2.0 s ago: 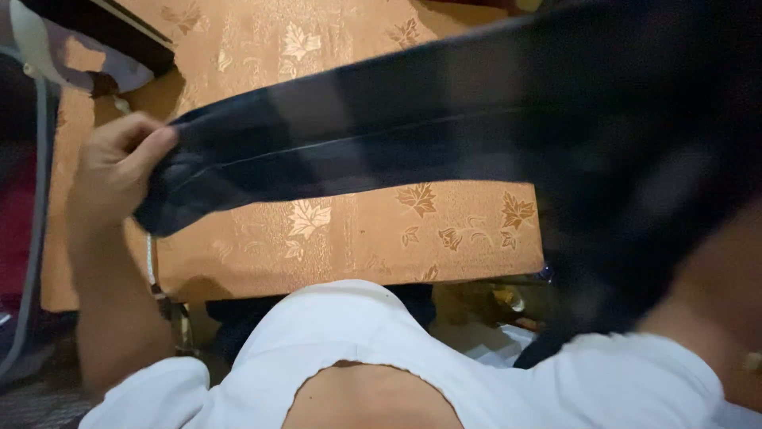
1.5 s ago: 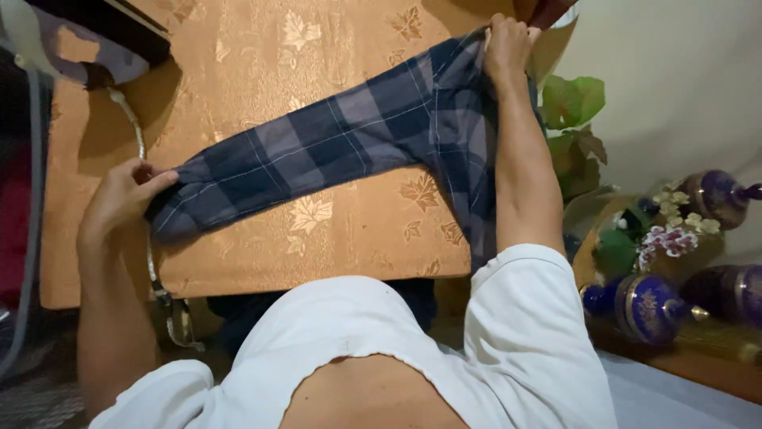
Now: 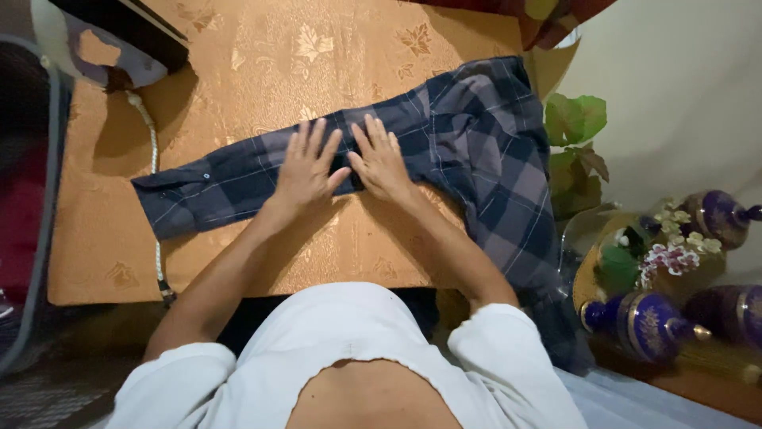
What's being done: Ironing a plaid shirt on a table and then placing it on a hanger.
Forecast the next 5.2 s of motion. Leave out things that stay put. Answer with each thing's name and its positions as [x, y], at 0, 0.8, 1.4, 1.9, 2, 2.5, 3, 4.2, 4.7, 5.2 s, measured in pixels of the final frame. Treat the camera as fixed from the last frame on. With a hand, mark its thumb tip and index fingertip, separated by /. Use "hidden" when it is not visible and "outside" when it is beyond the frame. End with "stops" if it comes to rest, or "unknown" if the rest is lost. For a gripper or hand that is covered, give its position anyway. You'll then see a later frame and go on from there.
clothes iron with white handle: [113, 38] [113, 38] [113, 38] [113, 38] [113, 38] [113, 38] [119, 34] [344, 141] [373, 124] [376, 134]
left hand: [346, 171]/[334, 133] [324, 173]/[306, 134] [260, 162]/[227, 129] [66, 121]/outside [65, 108]/[1, 117] [95, 65]/[68, 51] outside [376, 107]/[362, 96] [402, 95]/[389, 86] [409, 108]/[395, 95]
right hand: [355, 154]/[358, 125] [335, 148]/[344, 114] [344, 141]/[366, 107] [370, 120]/[393, 94] [366, 123]/[393, 98] [370, 130]/[396, 101] [368, 137]/[392, 106] [420, 74]/[422, 72] [429, 75]/[432, 74] [434, 108]/[444, 86]

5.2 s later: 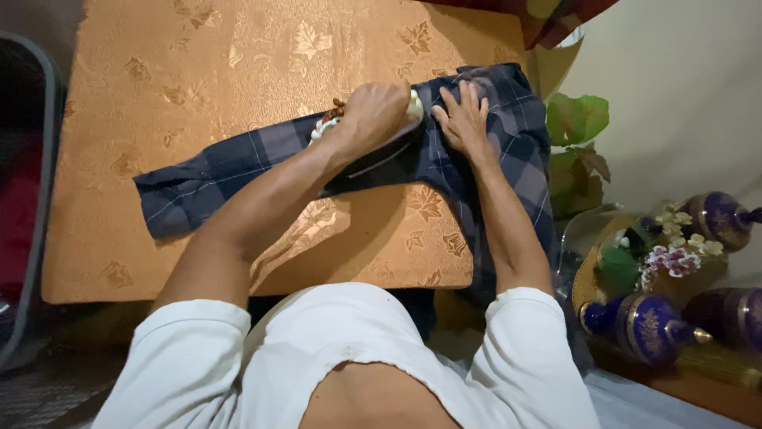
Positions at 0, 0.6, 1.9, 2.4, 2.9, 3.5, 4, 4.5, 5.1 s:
clothes iron with white handle: [375, 133] [367, 126] [326, 139] [278, 124] [290, 109] [273, 128] [248, 162] [299, 142] [273, 168]
left hand: [409, 108]/[394, 94] [399, 107]/[388, 87] [359, 112]/[339, 100] [303, 86]/[283, 76] [318, 83]/[296, 61] [297, 106]/[275, 86] [276, 143]/[251, 121] [324, 130]/[305, 107] [303, 143]/[281, 128]
right hand: [434, 108]/[445, 86] [430, 117]/[440, 94] [395, 120]/[398, 97] [390, 115]/[409, 88] [385, 109]/[406, 83] [353, 133]/[370, 102] [403, 136]/[431, 112] [391, 122]/[413, 97] [381, 127]/[395, 101]

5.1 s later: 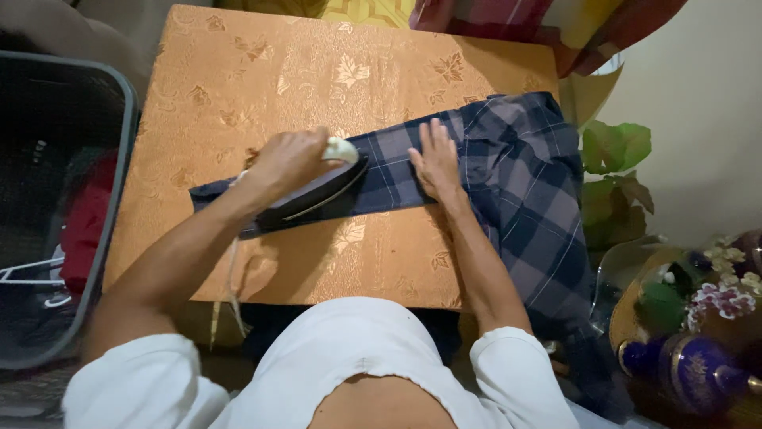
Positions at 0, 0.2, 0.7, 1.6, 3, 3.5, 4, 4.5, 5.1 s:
clothes iron with white handle: [310, 185] [343, 171] [360, 174] [373, 174] [349, 141] [381, 180] [356, 182] [380, 159] [291, 161]
left hand: [339, 163]/[319, 149] [369, 156]/[351, 139] [389, 165]/[373, 146] [411, 161]/[395, 141] [375, 118]/[364, 105] [418, 173]/[405, 152] [391, 171]/[376, 155] [412, 136]/[397, 119] [312, 134]/[296, 123]
right hand: [411, 150]/[426, 125] [414, 148]/[432, 123] [456, 152]/[478, 131] [466, 150]/[485, 129] [465, 150]/[488, 129] [461, 142]/[470, 121] [470, 141]/[477, 123] [428, 142]/[440, 117] [432, 141]/[446, 117]

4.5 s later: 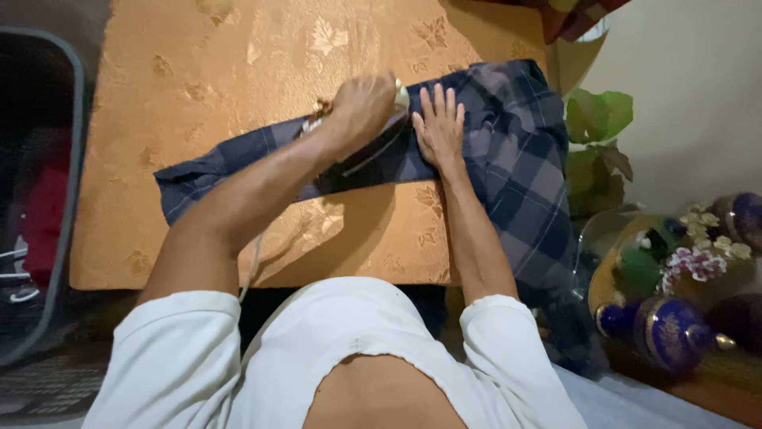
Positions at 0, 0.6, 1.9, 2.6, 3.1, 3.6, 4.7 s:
clothes iron with white handle: [363, 133] [268, 138] [259, 149] [351, 111] [328, 117] [399, 98] [423, 110]
left hand: [397, 108]/[380, 90] [289, 109]/[271, 96] [285, 124]/[258, 110] [384, 80]/[367, 62] [355, 92]/[338, 77] [429, 77]/[414, 56] [457, 102]/[449, 77]
right hand: [413, 114]/[426, 88] [417, 114]/[432, 88] [415, 113]/[429, 87] [429, 110]/[443, 83] [406, 109]/[418, 82] [472, 94]/[482, 72] [488, 96]/[499, 76]

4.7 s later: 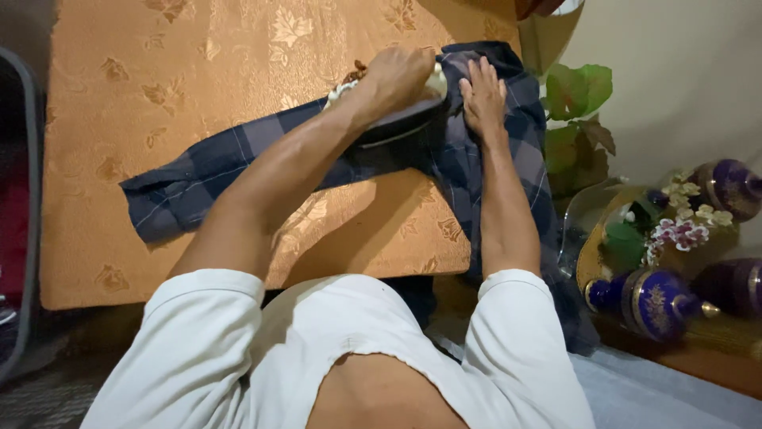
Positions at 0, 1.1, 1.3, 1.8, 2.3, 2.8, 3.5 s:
clothes iron with white handle: [395, 101] [268, 152] [232, 163] [279, 127] [273, 130] [131, 42] [82, 61]
left hand: [430, 91]/[419, 65] [302, 124]/[280, 107] [257, 131]/[234, 117] [312, 96]/[284, 84] [294, 92]/[275, 77] [95, 30]/outside [61, 79]/[39, 65]
right hand: [463, 81]/[473, 60] [383, 108]/[394, 75] [382, 108]/[393, 75] [383, 108]/[394, 75] [383, 108]/[394, 75] [383, 109]/[394, 77] [417, 88]/[435, 56]

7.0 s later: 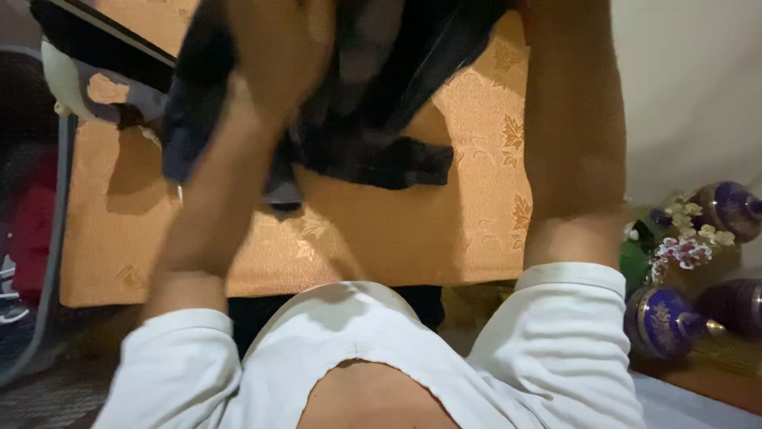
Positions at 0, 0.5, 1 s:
navy and gray plaid shirt: [351, 77] [353, 82] [356, 102]
left hand: [389, 4]/outside outside [328, 63]/[317, 48]

